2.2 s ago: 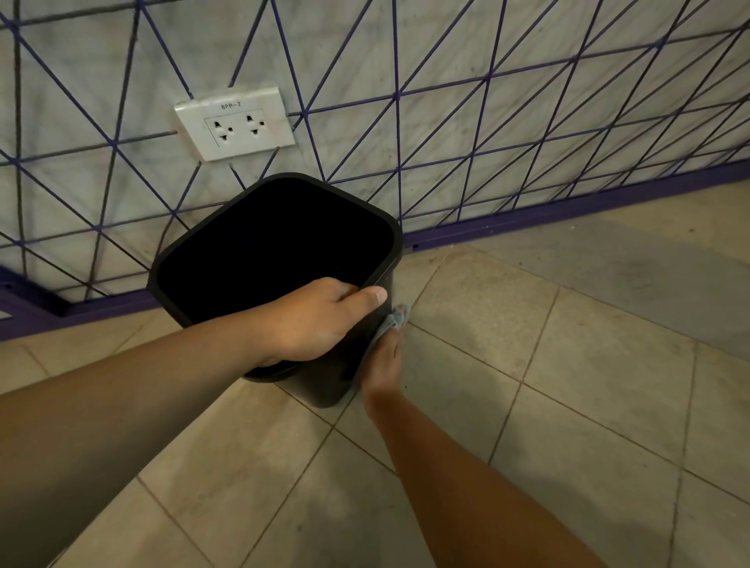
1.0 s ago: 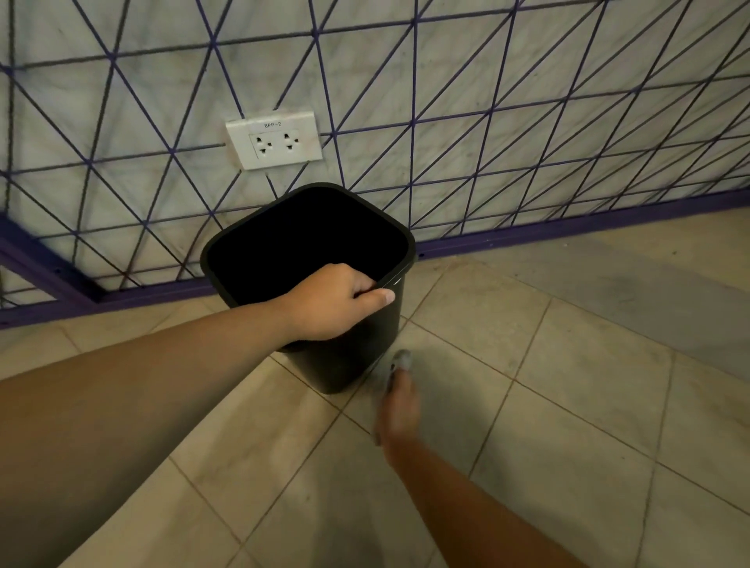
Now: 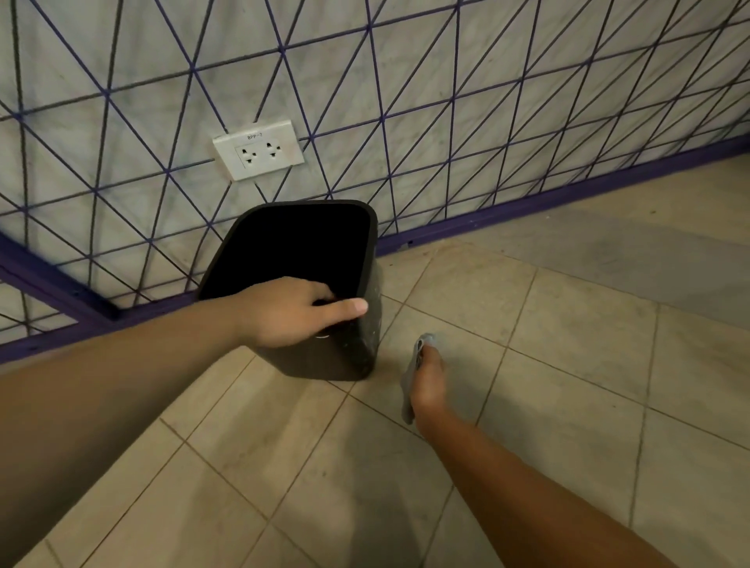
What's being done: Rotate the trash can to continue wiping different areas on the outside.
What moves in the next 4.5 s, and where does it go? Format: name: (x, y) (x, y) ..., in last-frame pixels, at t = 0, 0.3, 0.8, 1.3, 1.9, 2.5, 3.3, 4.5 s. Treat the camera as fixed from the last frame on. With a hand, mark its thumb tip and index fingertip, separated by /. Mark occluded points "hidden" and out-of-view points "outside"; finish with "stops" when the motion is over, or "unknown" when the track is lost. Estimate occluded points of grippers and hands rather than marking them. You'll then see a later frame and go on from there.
black plastic trash can: (299, 283) (297, 280) (293, 272) (288, 272) (288, 272) (287, 270) (287, 265) (287, 262)
gray cleaning cloth: (414, 369) (405, 371) (342, 357) (332, 365) (332, 361) (335, 364) (344, 361) (345, 358)
left hand: (368, 303)/(341, 317) (371, 294)/(352, 327) (352, 294)/(325, 336) (353, 291)/(324, 336) (354, 287)/(325, 335) (360, 272)/(340, 324) (359, 266)/(343, 317) (358, 261)/(338, 315)
right hand: (423, 335)/(423, 347) (417, 344)/(411, 353) (362, 329)/(361, 331) (357, 333)/(333, 352) (364, 324)/(342, 338) (362, 306)/(347, 324) (370, 322)/(350, 334) (368, 328)/(353, 341)

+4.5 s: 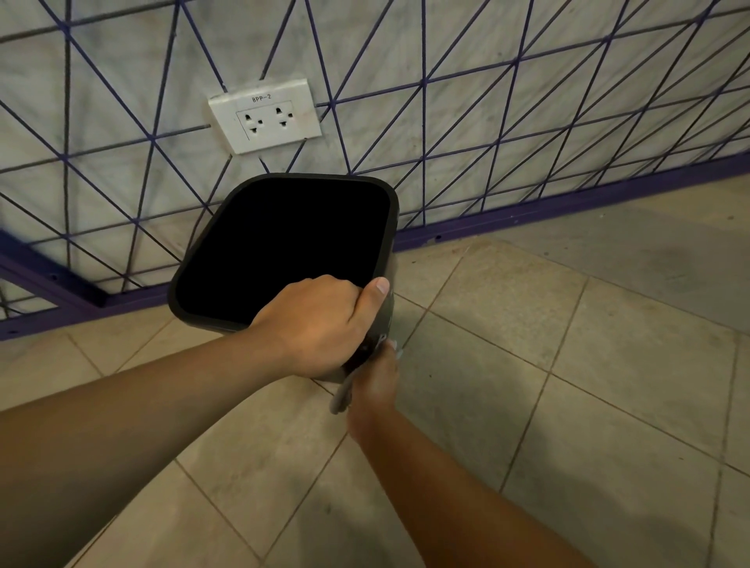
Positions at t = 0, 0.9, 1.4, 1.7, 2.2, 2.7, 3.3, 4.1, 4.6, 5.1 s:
gray cleaning cloth: (357, 372) (355, 373) (354, 372) (353, 370) (380, 356) (347, 350) (344, 347) stops
left hand: (385, 272)/(354, 335) (382, 270)/(349, 334) (383, 266)/(353, 326) (383, 264)/(345, 324) (382, 264)/(348, 321) (380, 265)/(345, 325) (383, 255)/(352, 323) (383, 253)/(353, 315) stops
right hand: (387, 341)/(367, 352) (382, 349)/(375, 343) (386, 343)/(374, 346) (382, 341)/(375, 342) (384, 337)/(386, 338) (382, 302)/(380, 300) (382, 301)/(367, 304) (380, 295)/(368, 300) (376, 296)/(373, 296) (380, 292)/(379, 290)

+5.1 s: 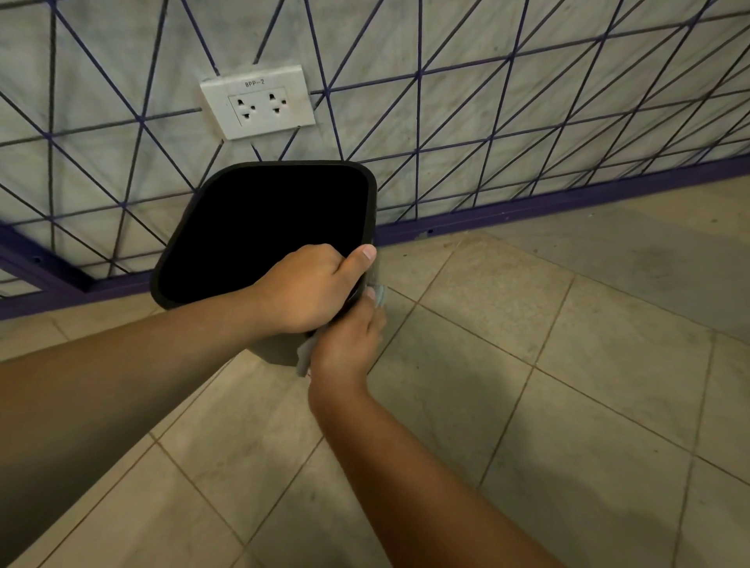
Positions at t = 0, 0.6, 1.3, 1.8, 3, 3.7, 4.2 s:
black plastic trash can: (274, 255) (276, 264) (267, 288) (252, 303) (262, 307) (261, 306) (254, 305)
gray cleaning cloth: (328, 334) (365, 349) (393, 328) (353, 254) (342, 282) (350, 293) (347, 296)
left hand: (371, 239)/(340, 302) (372, 239)/(330, 289) (354, 252)/(314, 294) (348, 202)/(310, 260) (370, 212)/(320, 261) (370, 218)/(316, 262) (370, 225)/(316, 268)
right hand: (369, 283)/(369, 282) (390, 308)/(379, 314) (402, 318)/(416, 291) (337, 259)/(357, 209) (327, 292)/(367, 238) (345, 290)/(379, 246) (336, 302)/(374, 254)

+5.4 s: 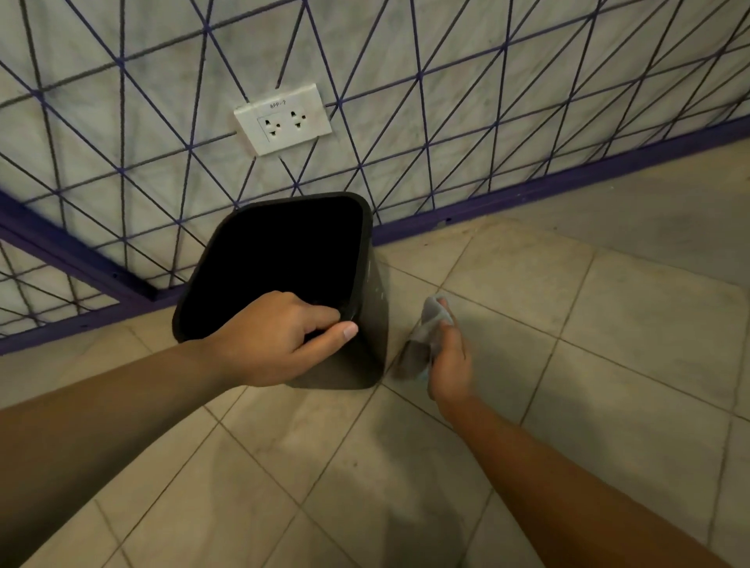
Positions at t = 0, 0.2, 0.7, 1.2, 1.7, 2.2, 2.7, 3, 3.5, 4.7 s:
black plastic trash can: (287, 287) (289, 290) (300, 273) (320, 251) (321, 252) (322, 251) (316, 251) (314, 253) stops
gray cleaning cloth: (422, 340) (414, 343) (389, 329) (381, 331) (388, 326) (391, 319) (398, 307) (396, 306) (393, 306) (386, 314)
left hand: (355, 321)/(317, 350) (351, 335)/(315, 356) (389, 319)/(399, 274) (348, 326)/(372, 304) (389, 276)/(379, 301) (386, 275)/(385, 305) (388, 266)/(370, 308) (389, 266)/(375, 308) (388, 262)/(367, 309) (385, 257)/(352, 309)
right hand: (442, 324)/(436, 302) (429, 320)/(425, 305) (390, 300)/(396, 296) (398, 305)/(393, 311) (404, 311)/(408, 308) (403, 296)/(404, 296) (395, 308)/(407, 290) (393, 308)/(406, 291) (392, 290)/(395, 286) (391, 294)/(398, 291)

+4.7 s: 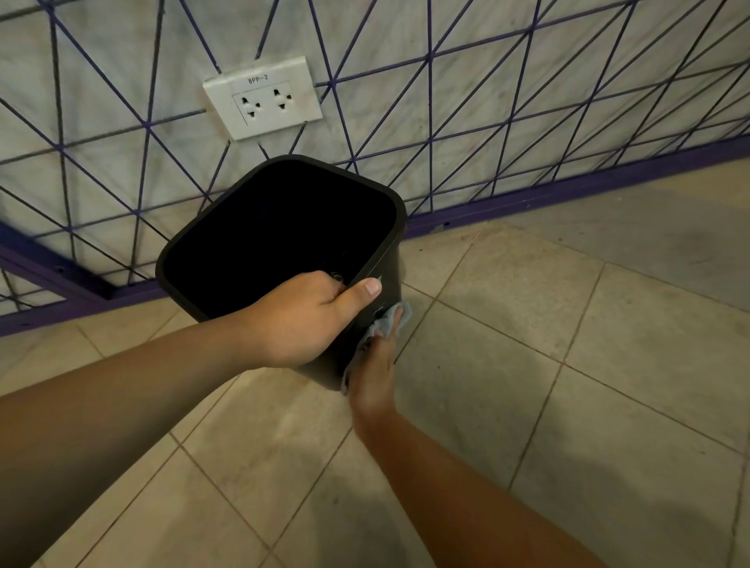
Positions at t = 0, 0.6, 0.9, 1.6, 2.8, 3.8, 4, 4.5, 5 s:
black plastic trash can: (289, 263) (289, 263) (290, 263) (280, 261) (276, 262) stops
gray cleaning cloth: (377, 330) (372, 349) (376, 299) (370, 291) (377, 277) (375, 262) (368, 279) (378, 251) (372, 278)
left hand: (383, 274)/(340, 332) (384, 271)/(353, 325) (371, 269)/(379, 321) (368, 257)/(387, 301) (366, 249)/(382, 289) (364, 240)/(387, 278) (365, 242)/(390, 272) (363, 241)/(389, 260) (364, 242)/(362, 297)
right hand: (385, 310)/(391, 302) (386, 335)/(380, 319) (371, 303)/(396, 265) (356, 289)/(380, 250) (376, 269)/(395, 242) (367, 263)/(386, 224) (355, 274)/(368, 230) (362, 257)/(376, 217) (369, 267)/(385, 236)

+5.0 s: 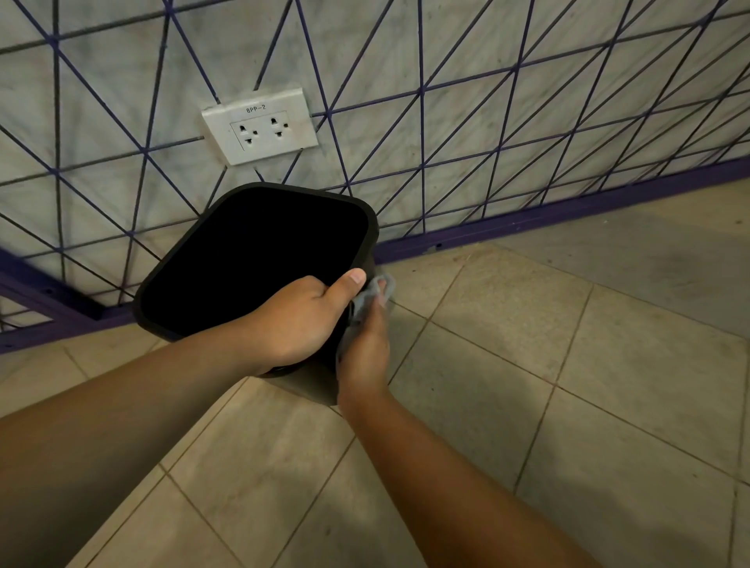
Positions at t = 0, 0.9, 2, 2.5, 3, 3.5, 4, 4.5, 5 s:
black plastic trash can: (268, 283) (268, 285) (268, 282) (268, 280) (268, 288) (280, 313) (304, 309) (303, 301) (299, 296)
gray cleaning cloth: (366, 302) (366, 288) (372, 280) (376, 261) (374, 329) (435, 363) (456, 391) (413, 405) (377, 368)
left hand: (358, 267)/(356, 320) (358, 266)/(384, 301) (359, 264)/(380, 294) (362, 270)/(381, 281) (362, 269)/(330, 328) (356, 339)/(372, 344) (228, 377)/(274, 364) (393, 317)/(367, 341) (394, 306)/(358, 366)
right hand: (363, 292)/(378, 259) (352, 293)/(368, 253) (363, 286)/(375, 250) (367, 273)/(379, 238) (375, 308)/(380, 306) (447, 338)/(449, 332) (472, 362)/(465, 358) (425, 385)/(418, 382) (393, 346)/(369, 343)

